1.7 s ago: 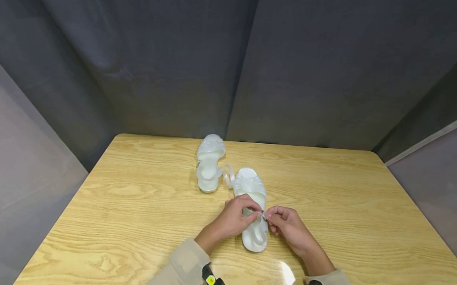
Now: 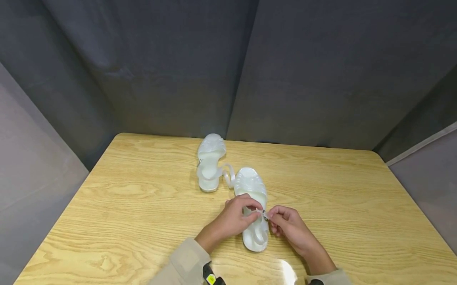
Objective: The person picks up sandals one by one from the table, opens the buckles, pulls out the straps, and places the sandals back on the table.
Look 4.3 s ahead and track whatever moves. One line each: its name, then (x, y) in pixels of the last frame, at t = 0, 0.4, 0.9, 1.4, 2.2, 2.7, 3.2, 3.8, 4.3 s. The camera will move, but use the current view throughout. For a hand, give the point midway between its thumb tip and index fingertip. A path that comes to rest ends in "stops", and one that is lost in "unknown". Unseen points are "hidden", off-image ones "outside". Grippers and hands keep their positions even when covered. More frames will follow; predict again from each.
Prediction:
left hand: (267, 211) (267, 212) (267, 211) (268, 213) (268, 212) (266, 210) (264, 206) (261, 198) (254, 200)

